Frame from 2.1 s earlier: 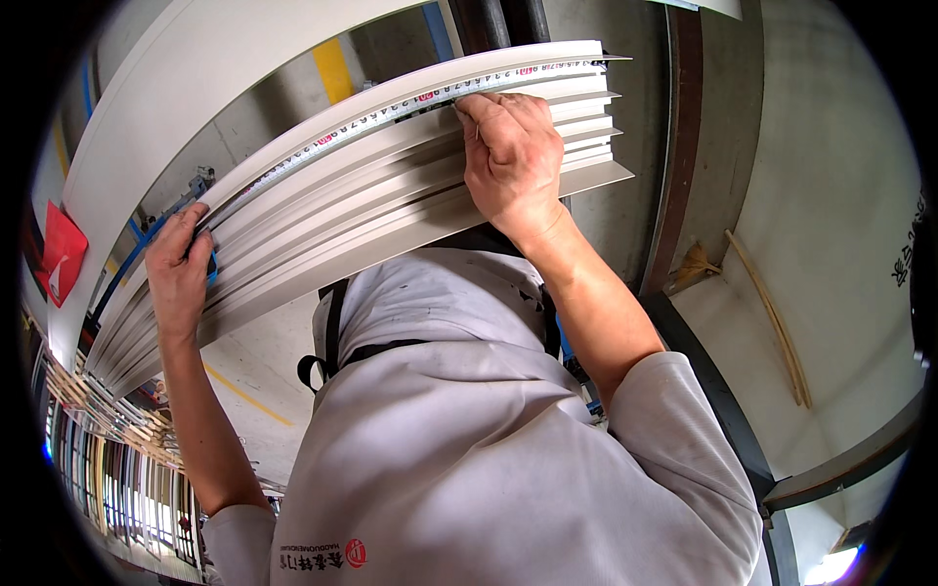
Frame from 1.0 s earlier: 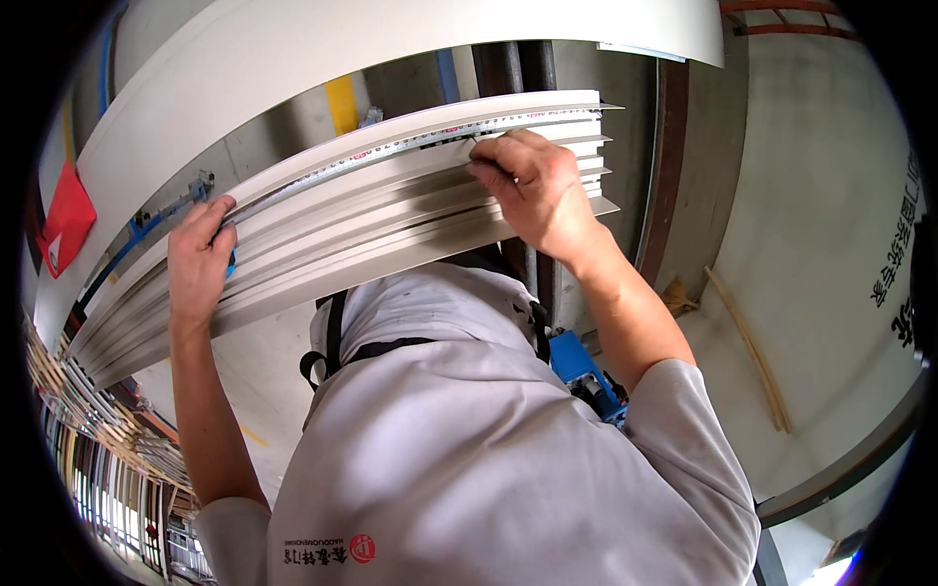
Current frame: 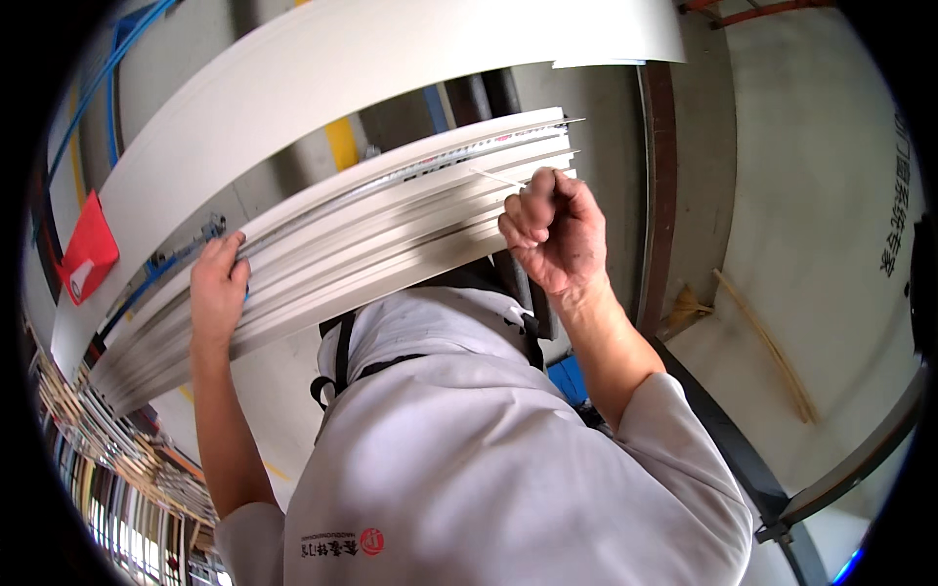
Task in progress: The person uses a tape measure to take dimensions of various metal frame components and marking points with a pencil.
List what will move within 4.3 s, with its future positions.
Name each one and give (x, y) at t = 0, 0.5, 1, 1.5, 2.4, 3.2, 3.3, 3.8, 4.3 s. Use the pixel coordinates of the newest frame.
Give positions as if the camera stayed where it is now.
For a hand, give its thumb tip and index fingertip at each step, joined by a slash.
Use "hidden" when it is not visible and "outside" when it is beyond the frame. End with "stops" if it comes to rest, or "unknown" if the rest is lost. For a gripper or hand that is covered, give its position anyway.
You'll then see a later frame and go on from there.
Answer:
blue tape measure: (242, 287) (258, 276) (311, 267) (458, 483) (579, 449) (536, 443) (542, 453) (526, 453) (517, 452)
thin flat silver marking tool: (501, 179) (536, 309) (495, 452) hidden hidden hidden hidden hidden hidden
teal and black cordless drill: hidden hidden hidden (571, 483) (571, 483) (571, 476) (571, 474) (610, 474) (613, 467)
left hand: (237, 262)/(239, 235) (267, 249)/(265, 233) (317, 236)/(325, 228) (486, 475)/(485, 473) (591, 444)/(582, 445) (548, 435)/(535, 434) (554, 442)/(543, 444) (532, 450)/(524, 444) (521, 446)/(517, 439)
right hand: (562, 171)/(548, 189) (580, 328)/(563, 341) (511, 460)/(500, 467) (509, 503)/(501, 499) (551, 488)/(551, 485) (565, 475)/(567, 472) (564, 475)/(565, 471) (598, 473)/(601, 472) (593, 459)/(594, 459)

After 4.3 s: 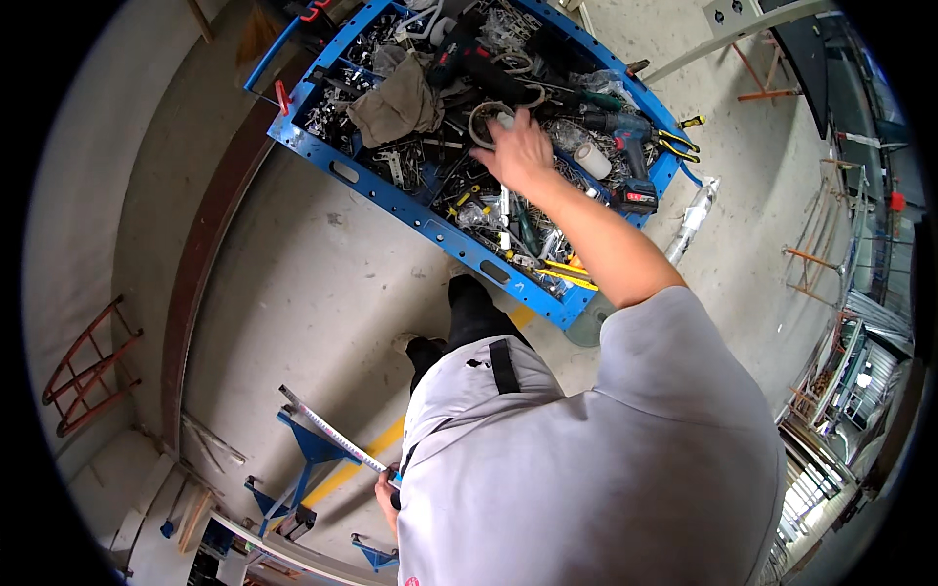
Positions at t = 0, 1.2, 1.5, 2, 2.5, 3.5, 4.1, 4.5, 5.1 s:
blue tape measure: (396, 483) (376, 476) (380, 477) (382, 470) (382, 465) (384, 469) (382, 469) (383, 469) (390, 471)
roll of masking tape: (491, 123) (419, 108) stops
white marker pen: (504, 207) (571, 162) (564, 128) (551, 139) stops
small metal nail: hidden hidden hidden hidden hidden (511, 169) (517, 218) (536, 178) (539, 183)
left hand: (395, 471)/(395, 465) (362, 462)/(375, 459) (364, 461)/(376, 459) (368, 454)/(379, 453) (367, 449)/(380, 448) (368, 449)/(381, 450) (366, 450)/(379, 449) (370, 451)/(381, 450) (373, 453)/(384, 451)
right hand: (488, 146)/(497, 127) (558, 179)/(577, 164) (580, 143)/(594, 129) (533, 174)/(530, 169) (527, 212)/(527, 216) (516, 155)/(511, 154) (517, 221)/(519, 218) (536, 182)/(538, 172) (544, 177)/(544, 176)

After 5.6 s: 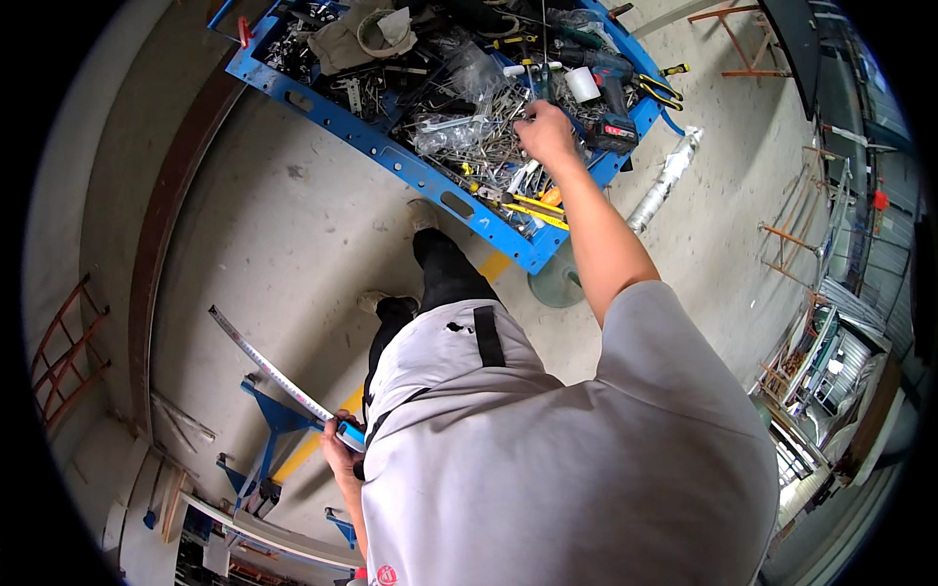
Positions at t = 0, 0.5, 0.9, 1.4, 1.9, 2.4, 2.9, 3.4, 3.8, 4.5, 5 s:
blue tape measure: (350, 435) (363, 453) (360, 445) (341, 483) (358, 521) (329, 558) (306, 551) (309, 542) (325, 540) stops
thin flat silver marking tool: hidden hidden hidden (236, 389) (217, 466) (212, 502) hidden hidden hidden (245, 523) (251, 522)
small metal nail: (495, 123) (477, 134) (459, 145) hidden hidden hidden hidden hidden (215, 494) (250, 523) (253, 522)
left hand: (332, 416)/(344, 414) (339, 436)/(351, 433) (338, 429)/(351, 425) (321, 474)/(328, 467) (342, 516)/(346, 509) (329, 541)/(331, 536) (303, 546)/(300, 545) (305, 538)/(305, 536) (319, 539)/(320, 538) stops
right hand: (517, 121)/(524, 115) (491, 99)/(497, 103) (450, 130)/(461, 141) (239, 390)/(239, 391) (220, 487)/(221, 487) (226, 508)/(224, 504) (213, 502)/(210, 497) (220, 488)/(216, 483) (210, 495)/(208, 493) (251, 523)/(248, 524) (250, 520)/(249, 524)

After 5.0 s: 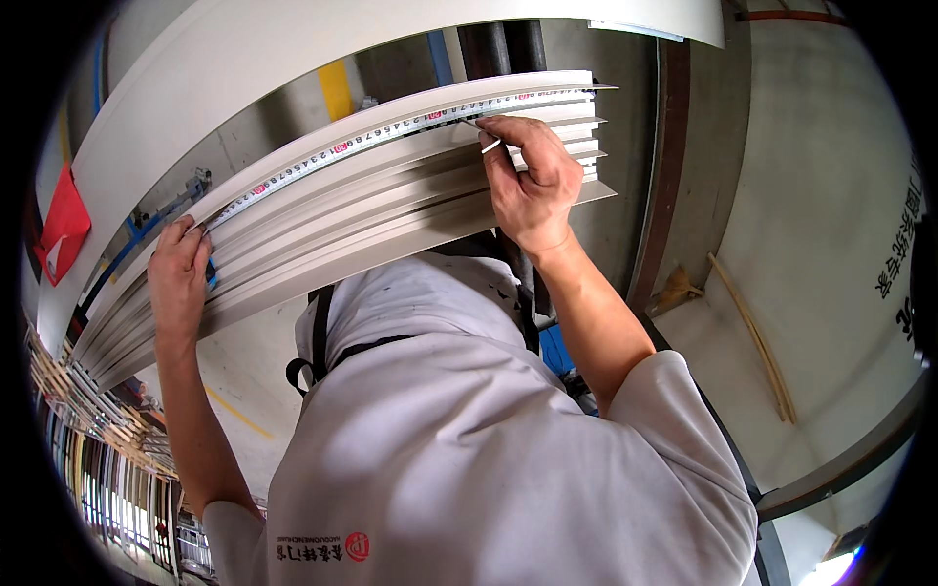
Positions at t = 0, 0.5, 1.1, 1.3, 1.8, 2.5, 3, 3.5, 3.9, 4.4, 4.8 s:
thin flat silver marking tool: (491, 145) (485, 144) (467, 150) (468, 155) (467, 154) (468, 153) (467, 148) (468, 145) (468, 149) (478, 149) (471, 154)
small metal nail: (472, 123) (466, 123) (459, 123) (459, 125) (460, 125) (461, 125) (461, 123) (460, 122) (458, 124) (455, 124) (446, 127)
right hand: (494, 140)/(493, 125) (490, 141)/(485, 124) (474, 144)/(470, 133) (475, 148)/(472, 137) (473, 146)/(472, 134) (475, 147)/(471, 135) (478, 140)/(471, 131) (479, 138)/(472, 126) (482, 142)/(468, 126) (479, 146)/(468, 127) (471, 140)/(462, 131)

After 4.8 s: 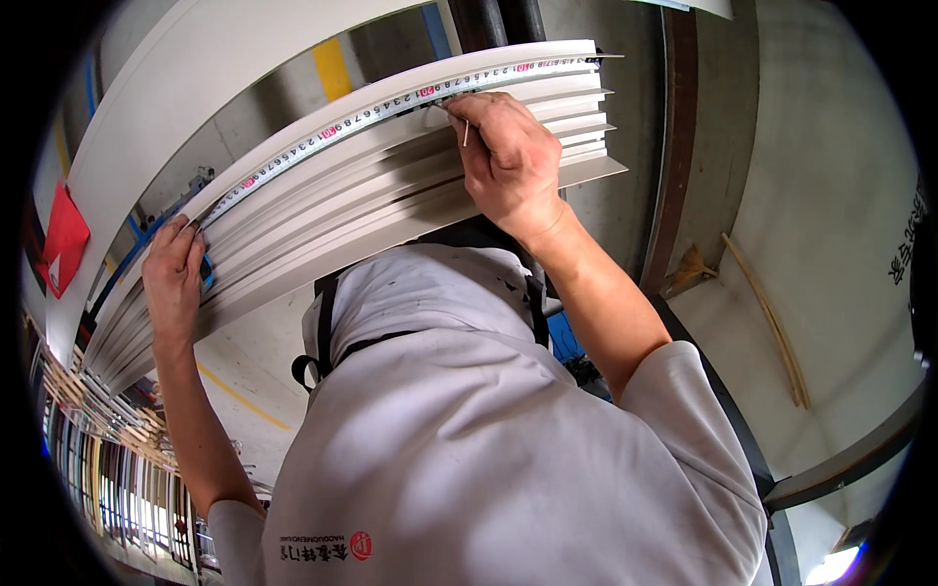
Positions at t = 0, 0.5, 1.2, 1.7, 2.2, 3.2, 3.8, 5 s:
thin flat silver marking tool: (466, 132) (423, 116) (435, 133) stops
right hand: (467, 117)/(455, 107) (442, 120)/(436, 106) (448, 125)/(433, 110) (451, 129)/(432, 112) (453, 126)/(433, 111) (453, 125)/(436, 110) (445, 152)/(442, 116) (468, 118)/(442, 108)

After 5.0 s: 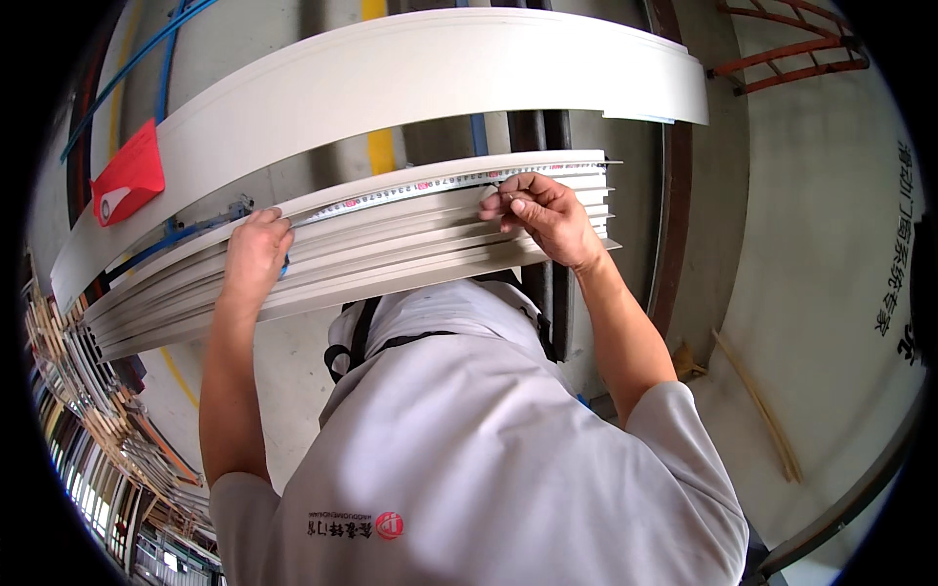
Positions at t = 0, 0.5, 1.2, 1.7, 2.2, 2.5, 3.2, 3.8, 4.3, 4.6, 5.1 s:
blue tape measure: (281, 265) (289, 239) (266, 248) (290, 257) (285, 262) (284, 258) (278, 241) (299, 226) (302, 221) (303, 208) (298, 233)
thin flat silver marking tool: (498, 204) hidden hidden (493, 182) (521, 184) (520, 183) hidden hidden hidden hidden hidden
left hand: (287, 235)/(285, 229) (307, 229)/(299, 234) (282, 237)/(279, 242) (295, 230)/(290, 232) (291, 231)/(286, 231) (290, 232)/(287, 229) (295, 232)/(292, 231) (312, 222)/(305, 228) (315, 221)/(307, 229) (319, 211)/(312, 214) (314, 226)/(308, 227)
right hand: (519, 196)/(502, 187) (521, 204)/(515, 197) (483, 196)/(494, 186) (503, 180)/(519, 193) (534, 184)/(536, 182) (532, 186)/(536, 184) (529, 165)/(523, 183) (543, 178)/(534, 174) (523, 177)/(539, 184) (533, 178)/(548, 178) (524, 174)/(535, 195)

